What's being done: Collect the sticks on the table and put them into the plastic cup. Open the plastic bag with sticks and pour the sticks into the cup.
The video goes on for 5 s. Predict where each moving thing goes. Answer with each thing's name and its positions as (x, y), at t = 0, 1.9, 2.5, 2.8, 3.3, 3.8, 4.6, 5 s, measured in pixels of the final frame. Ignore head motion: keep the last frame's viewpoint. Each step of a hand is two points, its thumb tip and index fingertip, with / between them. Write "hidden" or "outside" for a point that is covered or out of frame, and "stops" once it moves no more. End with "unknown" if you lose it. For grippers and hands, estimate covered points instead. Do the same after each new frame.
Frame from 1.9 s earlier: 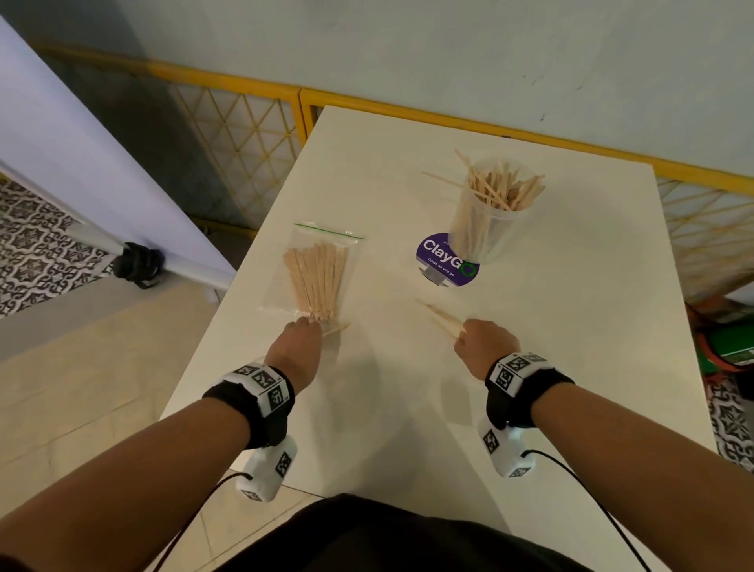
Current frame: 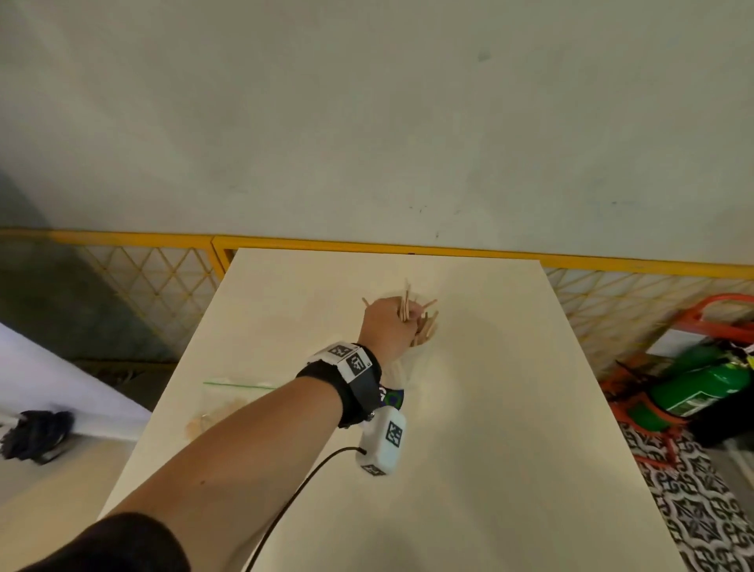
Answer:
clear zip bag with green seal: (226, 401) hidden (268, 532) (289, 501) (349, 527) (358, 490) (358, 487) (354, 474)
thick bundle of wooden sticks: (207, 421) hidden (264, 546) (280, 526) (342, 554) (354, 510) (352, 509) (349, 490)

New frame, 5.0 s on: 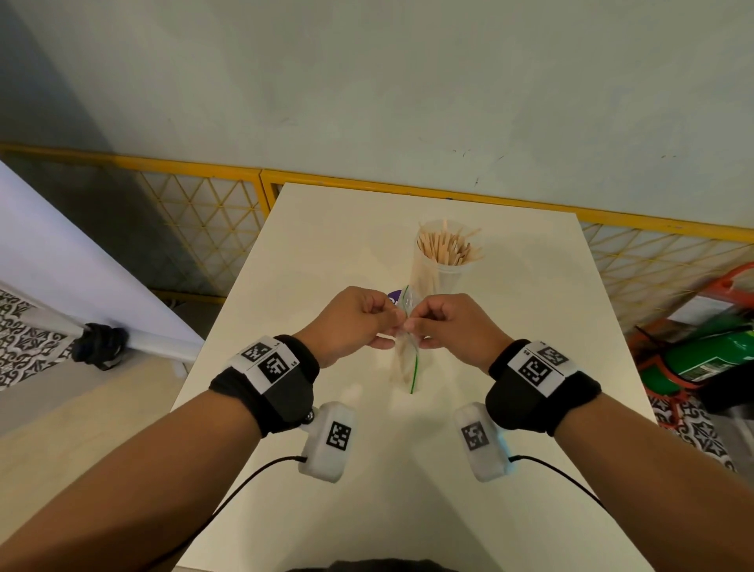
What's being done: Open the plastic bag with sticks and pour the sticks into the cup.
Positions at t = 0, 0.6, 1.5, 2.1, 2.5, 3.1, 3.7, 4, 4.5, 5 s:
clear zip bag with green seal: (408, 351) (406, 355) (403, 349) (389, 328) (396, 300) (390, 273) (379, 280) (375, 285) (379, 298) (388, 298)
thick bundle of wooden sticks: (403, 363) (401, 373) (399, 356) (377, 340) (382, 311) (384, 288) (377, 289) (376, 291) (382, 303) (404, 301)
left hand: (400, 315)/(401, 325) (394, 319)/(390, 335) (375, 308)/(357, 322) (371, 302)/(359, 309) (331, 245)/(337, 254) (369, 264)/(366, 266) (360, 268)/(351, 276) (378, 252)/(362, 269) (376, 245)/(359, 266) (394, 274)/(383, 288)
right hand: (407, 322)/(408, 328) (406, 319)/(416, 337) (421, 301)/(440, 321) (434, 311)/(409, 310) (396, 301)/(411, 266) (406, 295)/(414, 235) (408, 298)/(412, 258) (372, 311)/(388, 294) (376, 336)/(383, 314) (401, 316)/(420, 316)

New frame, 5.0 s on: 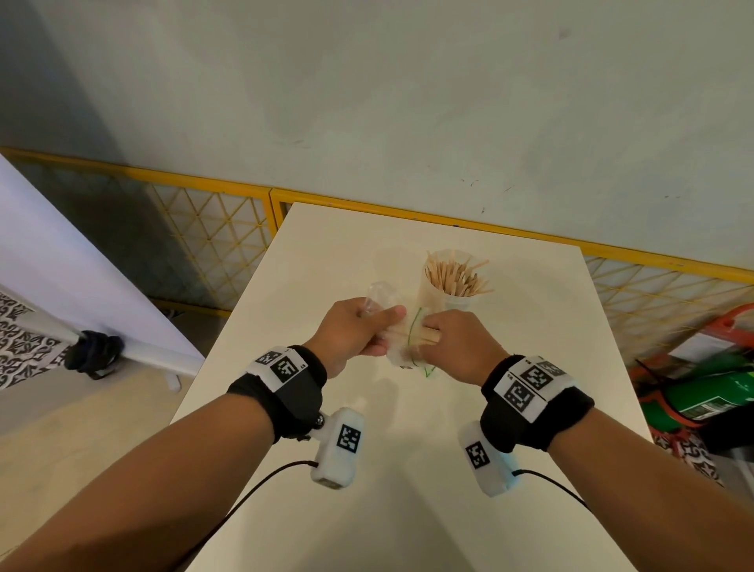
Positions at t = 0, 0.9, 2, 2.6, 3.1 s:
clear zip bag with green seal: (396, 330) (406, 303) (389, 262) (389, 257) (407, 270)
thick bundle of wooden sticks: (412, 335) (470, 286) (467, 238) (447, 285) (447, 285)
left hand: (403, 305)/(391, 319) (387, 305)/(402, 307) (361, 283)/(358, 282) (379, 288)/(370, 290) (390, 292)/(386, 281)
right hand: (408, 349)/(428, 350) (444, 274)/(449, 301) (460, 218)/(482, 236) (440, 260)/(460, 243) (406, 232)/(437, 222)

